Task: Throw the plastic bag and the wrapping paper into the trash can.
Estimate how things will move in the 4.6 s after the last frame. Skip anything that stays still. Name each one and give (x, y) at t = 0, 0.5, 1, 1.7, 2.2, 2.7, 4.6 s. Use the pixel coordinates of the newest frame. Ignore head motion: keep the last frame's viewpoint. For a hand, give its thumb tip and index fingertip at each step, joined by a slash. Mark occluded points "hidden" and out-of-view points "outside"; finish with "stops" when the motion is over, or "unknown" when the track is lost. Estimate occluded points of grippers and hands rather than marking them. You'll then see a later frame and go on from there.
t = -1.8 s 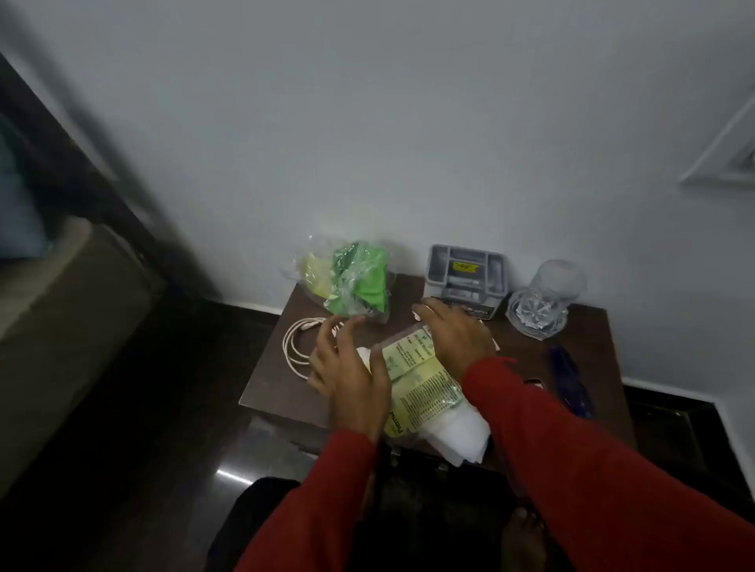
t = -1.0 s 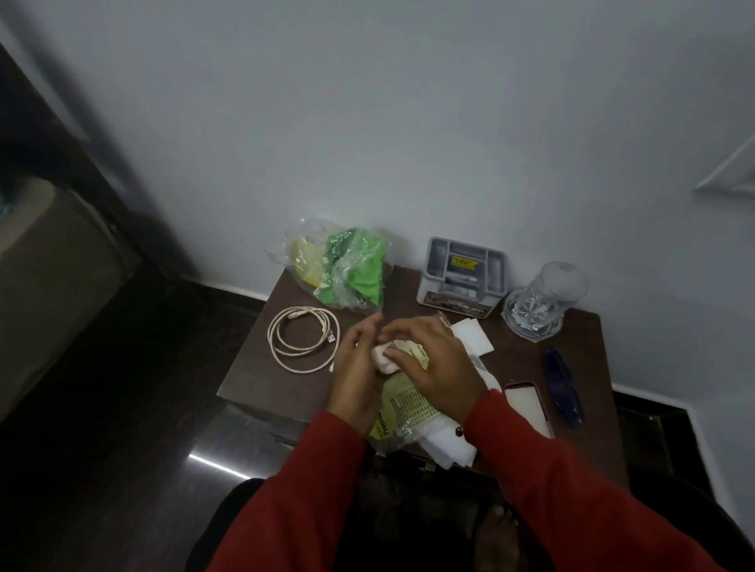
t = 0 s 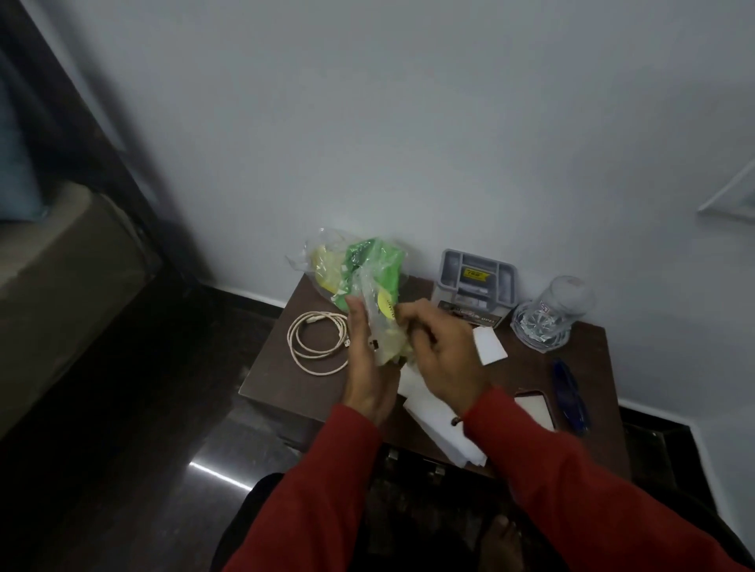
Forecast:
yellow printed plastic wrapper: (385, 324) (363, 343) (364, 317) (697, 452) outside outside hidden
clear and green plastic bag: (353, 267) (353, 267) (390, 249) (738, 423) outside outside (663, 571)
left hand: (354, 295)/(387, 296) (346, 315)/(341, 308) (345, 299)/(343, 287) (691, 354)/(649, 348) outside (724, 514)/(699, 515) (704, 500)/(699, 490)
right hand: (416, 324)/(397, 320) (367, 276)/(390, 241) (418, 247)/(430, 218) (742, 448)/outside outside outside (663, 485)/(666, 469)

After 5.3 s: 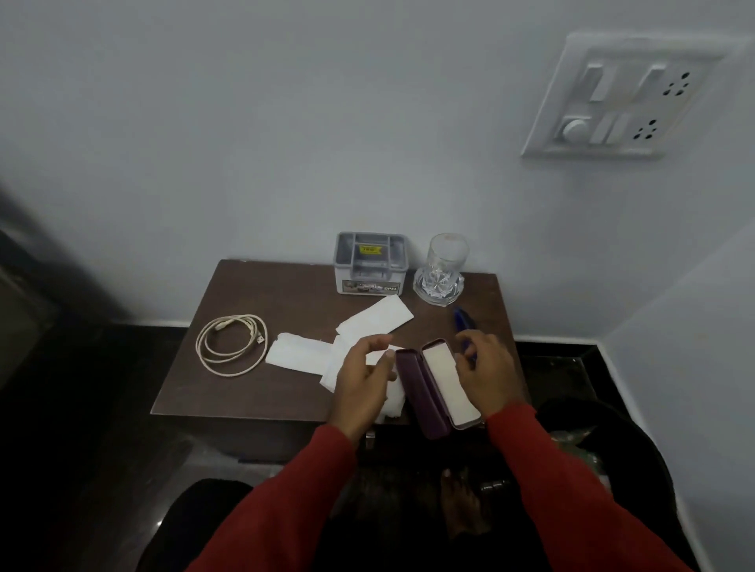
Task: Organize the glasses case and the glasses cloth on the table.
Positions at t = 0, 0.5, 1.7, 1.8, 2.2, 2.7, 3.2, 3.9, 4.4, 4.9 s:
purple glasses case: (438, 388) (438, 388) (385, 348) (383, 347) (372, 343) (378, 342) (370, 346) (382, 336) (446, 335) (443, 312)
blue glasses: (465, 328) (465, 328) (473, 324) (456, 306) (380, 328) (384, 333) hidden hidden hidden hidden
left hand: (386, 353)/(391, 342) (379, 339)/(381, 326) (367, 321)/(392, 321) (362, 318)/(389, 317) (352, 311)/(388, 316) (340, 312)/(385, 316) (365, 319)/(368, 319) (370, 320)/(371, 318) (414, 352)/(419, 357) (392, 340)/(391, 320)
right hand: (459, 359)/(456, 342) (452, 370)/(453, 350) (471, 337)/(477, 329) (457, 323)/(463, 315) (395, 340)/(395, 326) (402, 343)/(404, 323) (389, 341)/(383, 338) (399, 341)/(406, 316) (470, 302)/(471, 298) (474, 300)/(478, 299)

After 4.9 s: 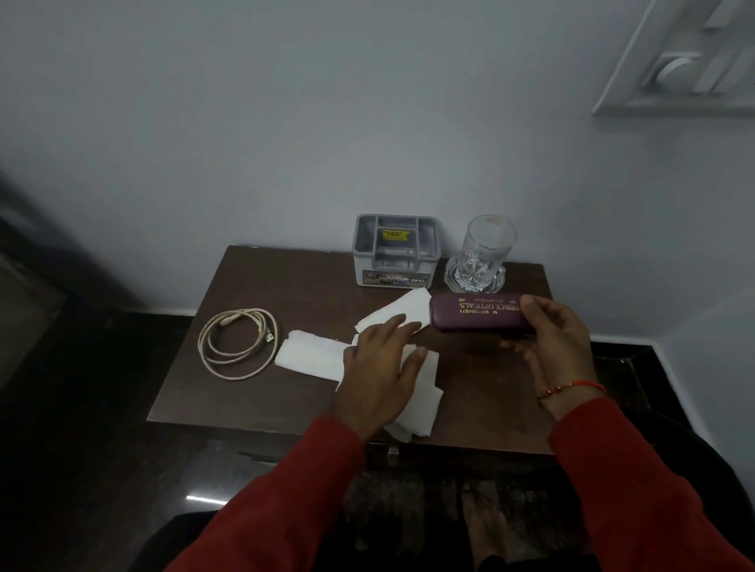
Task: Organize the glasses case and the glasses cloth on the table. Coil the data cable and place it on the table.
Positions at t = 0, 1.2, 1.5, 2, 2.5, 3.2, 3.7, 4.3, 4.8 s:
purple glasses case: (484, 313) (380, 295) (388, 297) stops
white data cable: (238, 343) (238, 343) (238, 343) (219, 296) (399, 356) (409, 336) (398, 320) (393, 331) (400, 333)
left hand: (421, 345)/(420, 320) (409, 362)/(405, 355) (291, 310)/(255, 310) (235, 301)/(229, 307) (371, 293)/(401, 320) (386, 286)/(386, 288) (339, 269)/(359, 279) (403, 286)/(403, 312) (398, 279)/(418, 292)
right hand: (523, 299)/(526, 297) (422, 295)/(432, 280) (423, 289)/(419, 273) (416, 286)/(402, 275) (391, 316)/(385, 298) (421, 301)/(412, 276) (434, 297)/(416, 281) (424, 323)/(422, 287) (419, 305)/(410, 292)

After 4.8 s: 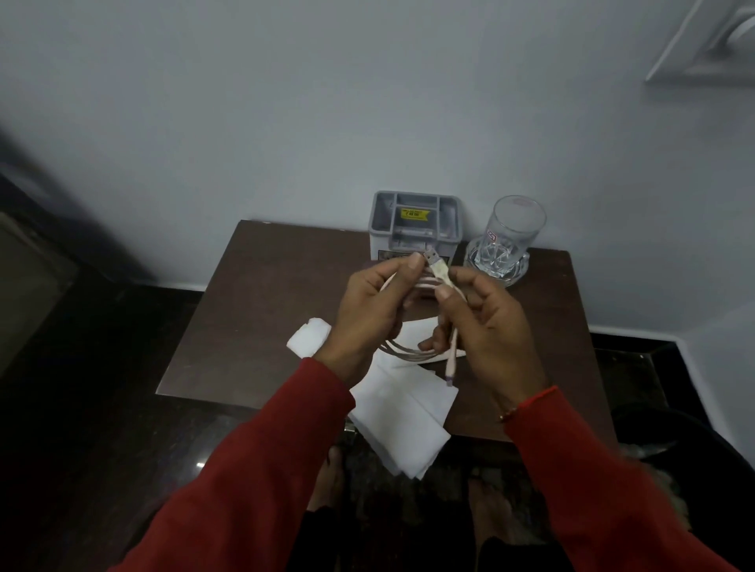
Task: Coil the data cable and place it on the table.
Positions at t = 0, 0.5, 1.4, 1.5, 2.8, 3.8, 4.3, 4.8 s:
white data cable: (420, 316) (423, 339) (484, 277) (474, 273) (419, 312) (430, 310) (424, 298) (412, 295)
left hand: (419, 259)/(440, 273) (395, 253)/(447, 281) (442, 295)/(467, 288) (417, 285)/(442, 273) (386, 254)/(421, 273) (385, 256)/(442, 301) (379, 256)/(419, 284) (385, 258)/(407, 269)
right hand: (441, 288)/(431, 273) (428, 296)/(419, 266) (531, 267)/(513, 268) (518, 270)/(493, 273) (454, 284)/(434, 276) (460, 286)/(448, 288) (455, 280)/(439, 272) (448, 291)/(430, 288)

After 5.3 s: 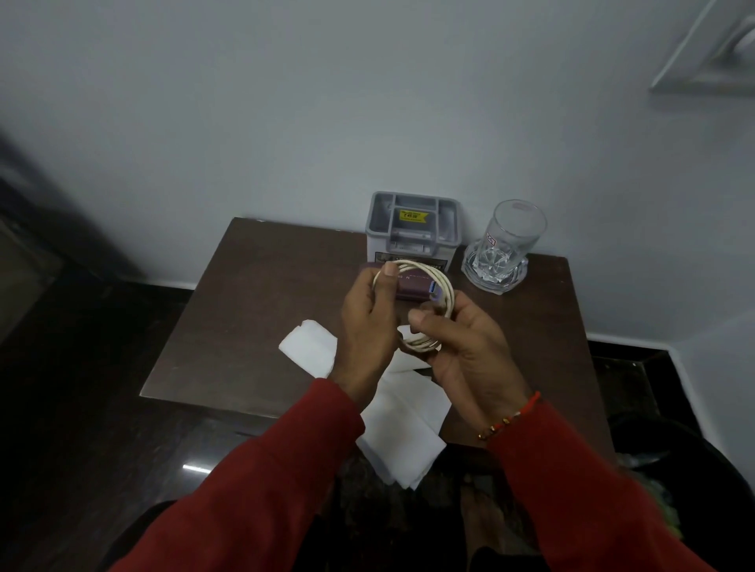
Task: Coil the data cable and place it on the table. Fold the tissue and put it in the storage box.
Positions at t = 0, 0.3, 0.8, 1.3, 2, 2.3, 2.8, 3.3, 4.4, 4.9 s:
white data cable: (416, 304) (429, 306) (417, 298) (303, 242) (311, 244) stops
white tissue: (400, 438) (400, 438) (400, 438) (400, 438) (400, 438) (410, 445) (399, 319) (343, 300) (347, 289) (328, 279)
white tissue: (425, 397) (425, 397) (425, 397) (425, 397) (425, 397) (425, 397) (425, 397) (414, 392) (398, 308) (383, 316)
left hand: (388, 265)/(410, 278) (402, 271)/(411, 290) (386, 275)/(401, 266) (277, 248)/(283, 245) (301, 265)/(292, 262) (345, 325)/(329, 303) (383, 290)/(387, 306) (342, 280)/(351, 279) (363, 283)/(375, 281) (354, 277)/(361, 280)
right hand: (411, 310)/(407, 288) (489, 273)/(453, 287) (462, 285)/(452, 284) (454, 297)/(442, 289) (382, 390)/(408, 365) (394, 405)/(411, 399) (411, 323)/(425, 321) (402, 371)/(421, 358) (430, 297)/(427, 299) (399, 344)/(409, 299)

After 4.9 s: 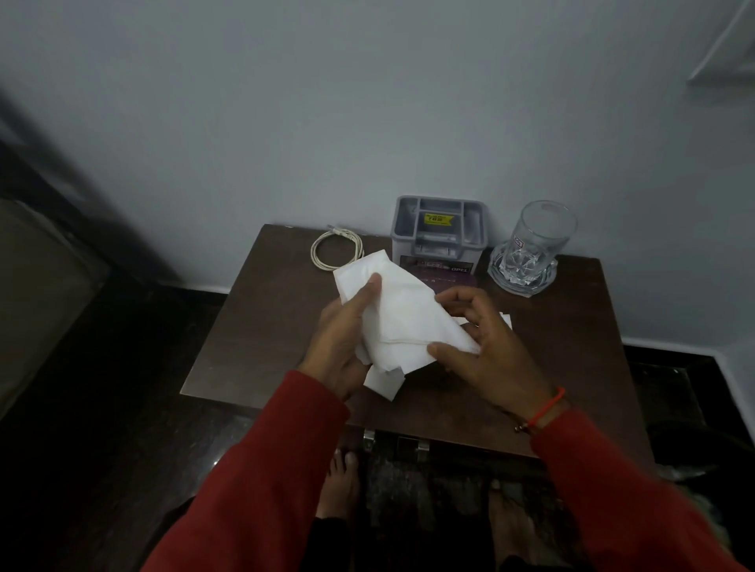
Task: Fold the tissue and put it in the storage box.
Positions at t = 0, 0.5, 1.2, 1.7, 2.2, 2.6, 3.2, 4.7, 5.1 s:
white tissue: (359, 283) (360, 302) (394, 287) (390, 305) (417, 315) (317, 279) (339, 282) (393, 315) (392, 309)
white tissue: (410, 318) (425, 323) (429, 314) (432, 316) (437, 320) (329, 280) (348, 283) (395, 303) (391, 298)
white tissue: (382, 380) (382, 380) (382, 380) (382, 380) (382, 380) (353, 357) (446, 313) (421, 282) (418, 280)
white tissue: (495, 322) (495, 322) (495, 322) (495, 322) (495, 322) (495, 322) (495, 322) (424, 275) (419, 268)
left hand: (380, 280)/(387, 283) (380, 300)/(382, 305) (392, 272)/(420, 288) (386, 273)/(408, 282) (420, 294)/(429, 288) (314, 256)/(318, 256) (334, 256)/(338, 255) (382, 274)/(409, 279) (397, 292)/(408, 288)
right hand: (426, 347)/(436, 302) (473, 292)/(436, 299) (407, 333)/(406, 311) (465, 293)/(467, 287) (461, 283)/(464, 287) (359, 375)/(374, 339) (480, 334)/(470, 315) (426, 297)/(430, 285) (420, 297)/(425, 275)

